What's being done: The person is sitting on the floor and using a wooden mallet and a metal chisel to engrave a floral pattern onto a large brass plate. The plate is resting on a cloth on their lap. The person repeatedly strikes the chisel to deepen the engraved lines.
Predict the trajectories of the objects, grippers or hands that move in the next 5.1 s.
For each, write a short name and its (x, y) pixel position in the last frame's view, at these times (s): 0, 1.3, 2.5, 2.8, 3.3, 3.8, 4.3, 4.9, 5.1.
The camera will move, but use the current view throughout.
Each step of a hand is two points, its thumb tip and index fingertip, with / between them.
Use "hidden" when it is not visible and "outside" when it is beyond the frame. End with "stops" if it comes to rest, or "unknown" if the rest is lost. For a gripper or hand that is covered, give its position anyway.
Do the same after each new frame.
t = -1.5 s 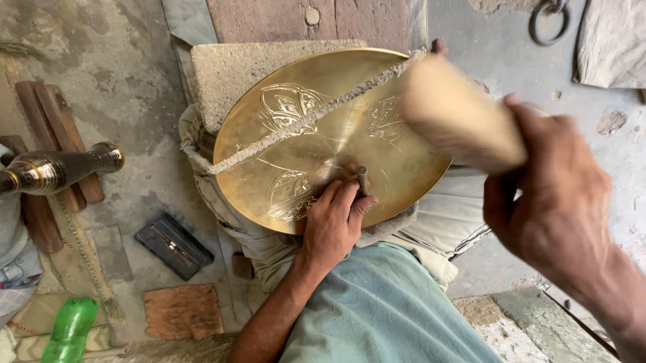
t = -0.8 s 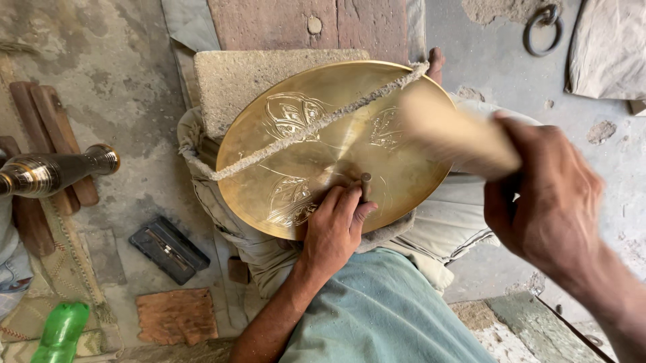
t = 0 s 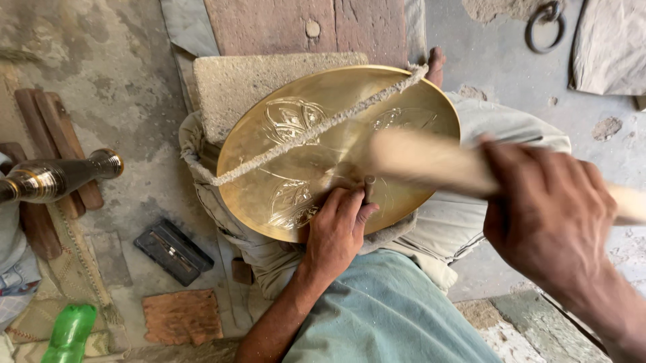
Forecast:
wooden mallet stick: (495, 173) (485, 174) (490, 171) (485, 172) (472, 164) (457, 151) (489, 186) (484, 197) (472, 187)
metal chisel: (368, 188) (345, 191) (355, 184) (355, 187) (355, 187) (357, 188) (358, 193) (356, 197) (328, 194)
left hand: (376, 207)/(367, 189) (359, 201)/(350, 177) (366, 199)/(357, 184) (365, 198)/(357, 181) (364, 199)/(357, 183) (366, 199)/(356, 181) (367, 201)/(357, 191) (364, 202)/(356, 194) (345, 203)/(337, 190)
right hand: (498, 188)/(489, 133) (511, 199)/(514, 143) (488, 164)/(457, 136) (490, 170)/(461, 134) (484, 174)/(467, 129) (484, 183)/(480, 121) (490, 178)/(464, 149) (497, 211)/(472, 165) (497, 207)/(490, 153)

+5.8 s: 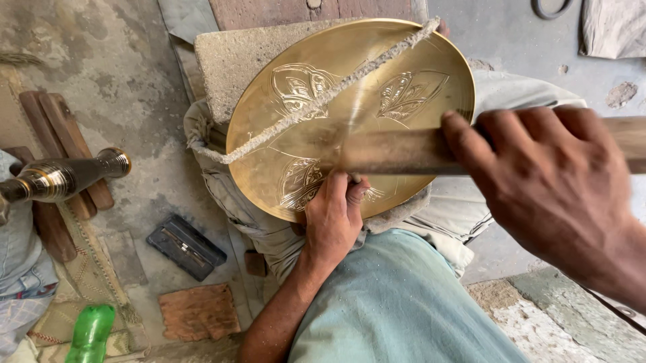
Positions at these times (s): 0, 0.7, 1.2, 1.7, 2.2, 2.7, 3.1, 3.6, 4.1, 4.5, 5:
wooden mallet stick: (490, 148) (479, 142) (480, 146) (478, 146) (482, 149) (482, 142) (448, 136) (467, 132) (472, 142) (477, 142) (492, 155)
right hand: (481, 152)/(457, 113) (488, 143)/(460, 105) (473, 146)/(455, 113) (476, 147)/(459, 106) (475, 153)/(463, 110) (480, 152)/(461, 108) (475, 154)/(462, 104) (484, 144)/(473, 84) (486, 146)/(464, 102) (496, 144)/(473, 95) (484, 153)/(464, 118)

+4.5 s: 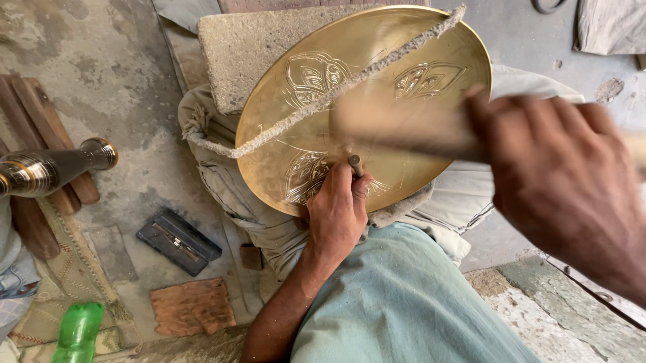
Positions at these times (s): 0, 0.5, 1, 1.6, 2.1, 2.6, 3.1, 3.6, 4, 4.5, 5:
wooden mallet stick: (485, 136) (500, 149) (561, 129) (524, 120) (510, 107) (463, 90) (493, 109) (506, 113) (494, 116) (476, 77) (455, 104)
metal chisel: (356, 166) (356, 167) (272, 183) (348, 155) stops
left hand: (369, 175)/(357, 166) (367, 174)/(355, 164) (287, 188)/(270, 173) (364, 161)/(350, 140) (363, 156)/(349, 148) (359, 163)/(347, 145) stops
right hand: (503, 139)/(482, 88) (493, 148)/(473, 111) (517, 168)/(544, 135) (498, 163)/(515, 139) (475, 103)/(464, 86) (465, 130)/(469, 74) (489, 117)/(480, 79) (489, 115)/(477, 90) (489, 129)/(473, 92) (483, 123)/(491, 62) (468, 130)/(471, 80)

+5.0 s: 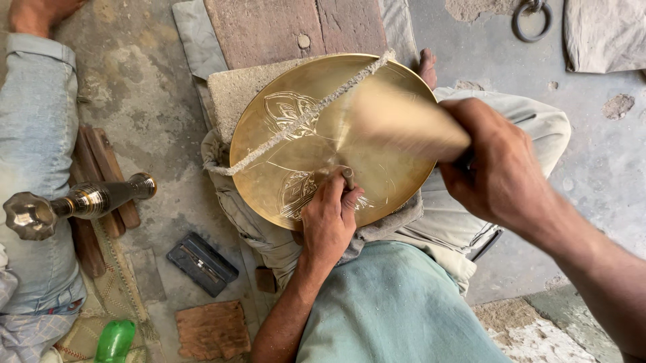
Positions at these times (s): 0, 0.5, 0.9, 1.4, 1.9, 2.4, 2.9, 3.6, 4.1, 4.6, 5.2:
wooden mallet stick: (429, 129) (448, 154) (536, 110) (518, 170) (517, 172) (467, 156) (403, 183) (360, 173) (445, 176) (475, 209) (481, 148)
metal chisel: (349, 178) (352, 180) (292, 191) (267, 223) (334, 157) (376, 173) (318, 197) (350, 189) (375, 183) (391, 194) (303, 209)
left hand: (360, 190)/(347, 173) (362, 189)/(352, 172) (309, 194)/(294, 181) (288, 222)/(269, 212) (348, 171)/(333, 147) (363, 188)/(376, 161) (333, 188)/(320, 186) (335, 189)/(329, 183) (367, 190)/(386, 171) (369, 195)/(391, 184) (324, 202)/(309, 200)
right hand: (444, 151)/(440, 108) (462, 172)/(451, 125) (492, 155)/(533, 132) (484, 166)/(495, 161) (480, 175)/(501, 166) (459, 191)/(479, 155) (414, 185)/(373, 147) (415, 166)/(386, 138) (481, 199)/(473, 168) (448, 236)/(474, 222) (453, 195)/(487, 161)

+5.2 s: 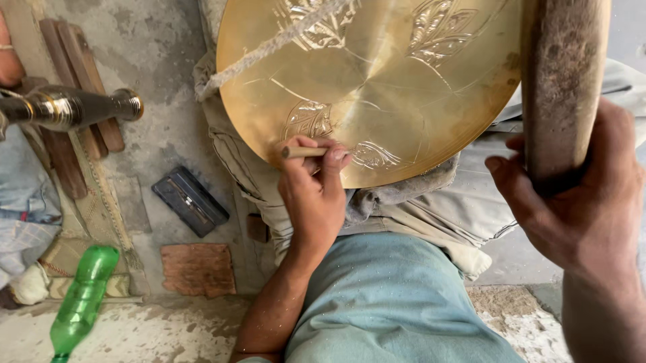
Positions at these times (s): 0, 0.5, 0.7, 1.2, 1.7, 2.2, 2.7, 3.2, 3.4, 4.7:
wooden mallet stick: (560, 101) (346, 121) (326, 156) (385, 102) (501, 132) (585, 159) (474, 151) (384, 162) (376, 167) (320, 167)
metal chisel: (311, 152) hidden hidden hidden (404, 137) (440, 158) (317, 174) hidden hidden hidden
left hand: (337, 147)/(320, 143) (342, 153)/(328, 160) (345, 157)/(336, 154) (352, 146)/(345, 138) (388, 139)/(400, 121) (403, 147)/(426, 140) (342, 169)/(324, 146) (363, 180)/(355, 174) (370, 180)/(349, 166) (355, 179)/(350, 180)
right hand: (502, 159)/(563, 119) (367, 98)/(323, 38) (342, 138)/(288, 80) (489, 111)/(417, 53) (555, 162)/(556, 101) (535, 183)/(577, 157) (537, 167)/(490, 97) (402, 134)/(336, 103) (414, 137)/(352, 108) (346, 108)/(283, 85)

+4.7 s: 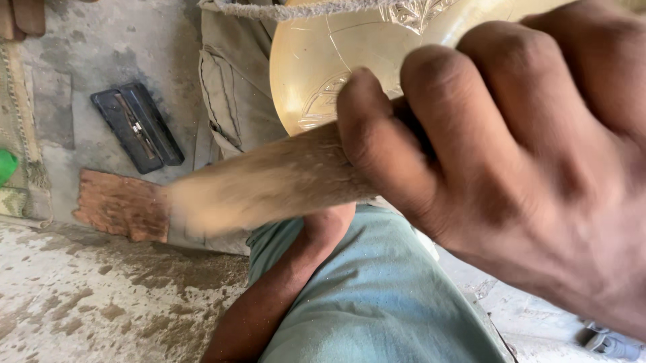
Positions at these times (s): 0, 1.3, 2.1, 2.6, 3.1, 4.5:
wooden mallet stick: (384, 151) (467, 134) (620, 148) (571, 215) (547, 163) (493, 151)
metal chisel: hidden hidden (426, 129) (467, 165) (436, 133) hidden
left hand: (349, 161)/(344, 160) (358, 148)/(347, 152) (401, 137)/(421, 124) (436, 151)/(452, 143) (420, 138)/(432, 121) (384, 137)/(378, 132)
right hand: (433, 97)/(395, 42) (418, 134)/(408, 82) (567, 191)/(639, 129) (506, 229)/(550, 210) (559, 204)/(577, 162) (569, 177)/(563, 101)

